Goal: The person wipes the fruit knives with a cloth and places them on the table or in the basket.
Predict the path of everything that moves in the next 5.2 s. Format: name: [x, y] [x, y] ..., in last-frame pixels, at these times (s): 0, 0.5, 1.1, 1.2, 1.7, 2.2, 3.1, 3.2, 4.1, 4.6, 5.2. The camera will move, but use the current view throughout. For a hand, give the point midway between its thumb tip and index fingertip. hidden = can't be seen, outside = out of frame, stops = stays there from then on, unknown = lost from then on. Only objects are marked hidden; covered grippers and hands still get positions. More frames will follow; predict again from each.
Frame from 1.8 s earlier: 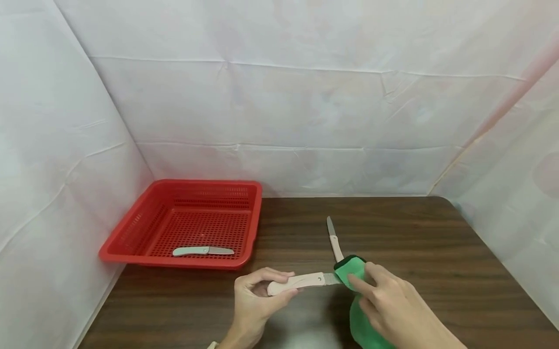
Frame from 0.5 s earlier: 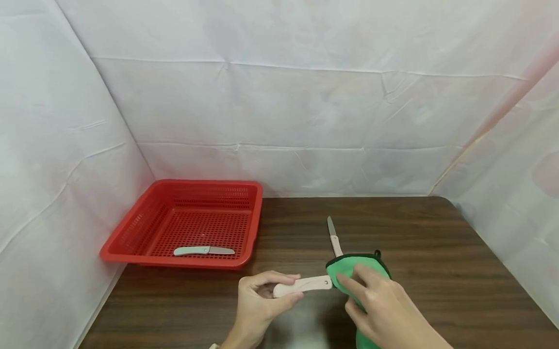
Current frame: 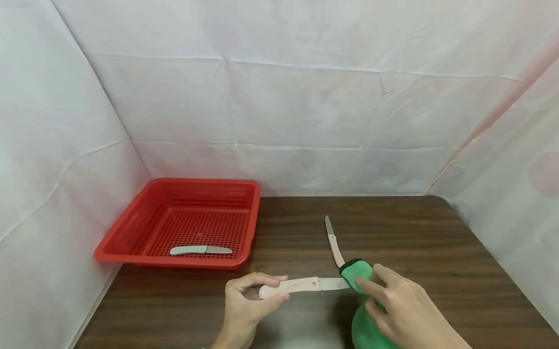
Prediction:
pink-handled fruit knife: [307, 284] [307, 285] [313, 287] [314, 287] [303, 284] [303, 283] [305, 286] [303, 287] [296, 278] [302, 278] [307, 286]
green cloth with black trim: [365, 304] [368, 300] [360, 292] [359, 288] [359, 302] [365, 300] [353, 297] [354, 304] [372, 305] [373, 306] [371, 298]
left hand: [282, 295] [282, 296] [290, 297] [290, 297] [278, 294] [278, 295] [282, 296] [278, 296] [269, 283] [273, 280] [281, 292]
right hand: [359, 294] [366, 288] [349, 294] [344, 299] [359, 297] [362, 290] [341, 300] [347, 299] [370, 297] [372, 297] [368, 280]

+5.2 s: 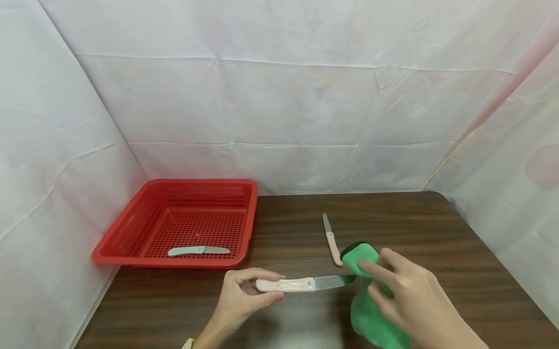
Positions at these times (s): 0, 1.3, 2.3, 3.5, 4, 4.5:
green cloth with black trim: [368, 295] [358, 303] [348, 286] [360, 300] [348, 287] [350, 304]
right hand: [364, 277] [355, 295] [333, 302] [358, 293] [331, 299] [345, 298]

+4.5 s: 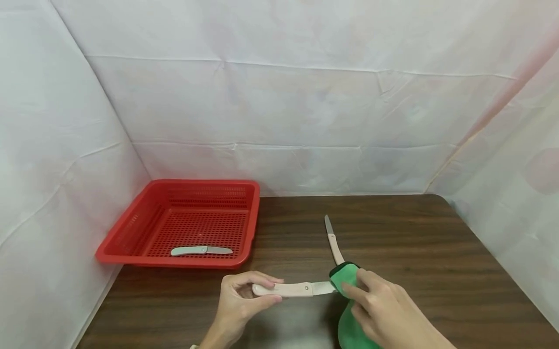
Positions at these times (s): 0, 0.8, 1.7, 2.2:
pink-handled fruit knife: [300, 289] [302, 290] [303, 292] [280, 265]
green cloth with black trim: [352, 305] [362, 300] [356, 308] [376, 309]
left hand: [275, 296] [277, 297] [278, 298] [252, 272]
right hand: [347, 300] [357, 289] [350, 301] [376, 301]

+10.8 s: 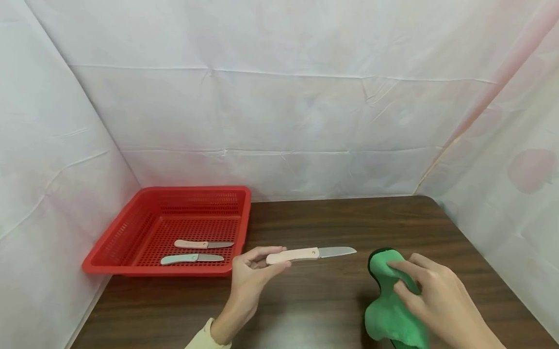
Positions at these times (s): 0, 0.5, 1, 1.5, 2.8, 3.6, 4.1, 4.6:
pink-handled fruit knife: [311, 253] [311, 273] [306, 276] [299, 275] [306, 278] [297, 277] [300, 278] [306, 278]
green cloth with black trim: [390, 299] [360, 287] [351, 281] [355, 303] [351, 285] [354, 300] [357, 296] [350, 284]
left hand: [285, 259] [286, 278] [283, 283] [271, 284] [281, 287] [269, 286] [271, 287] [281, 286]
right hand: [396, 278] [363, 264] [331, 287] [353, 286] [330, 286] [350, 283] [353, 277] [330, 283]

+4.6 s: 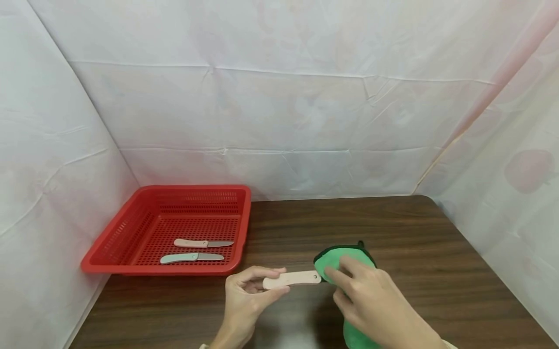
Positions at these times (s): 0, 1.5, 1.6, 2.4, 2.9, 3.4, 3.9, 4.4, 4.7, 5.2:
pink-handled fruit knife: [307, 277] [299, 278] [300, 279] [304, 280] [298, 280] [294, 280] [294, 285] [288, 272] [291, 278] [300, 283]
green cloth with black trim: [351, 283] [355, 298] [357, 297] [348, 285] [347, 300] [355, 302] [357, 304] [359, 302] [363, 295] [346, 298]
left hand: [282, 285] [271, 287] [271, 288] [278, 289] [269, 288] [265, 286] [259, 278] [263, 280] [265, 286] [275, 291]
right hand: [330, 282] [352, 281] [354, 278] [328, 289] [338, 287] [351, 285] [355, 286] [356, 284] [363, 275] [340, 277]

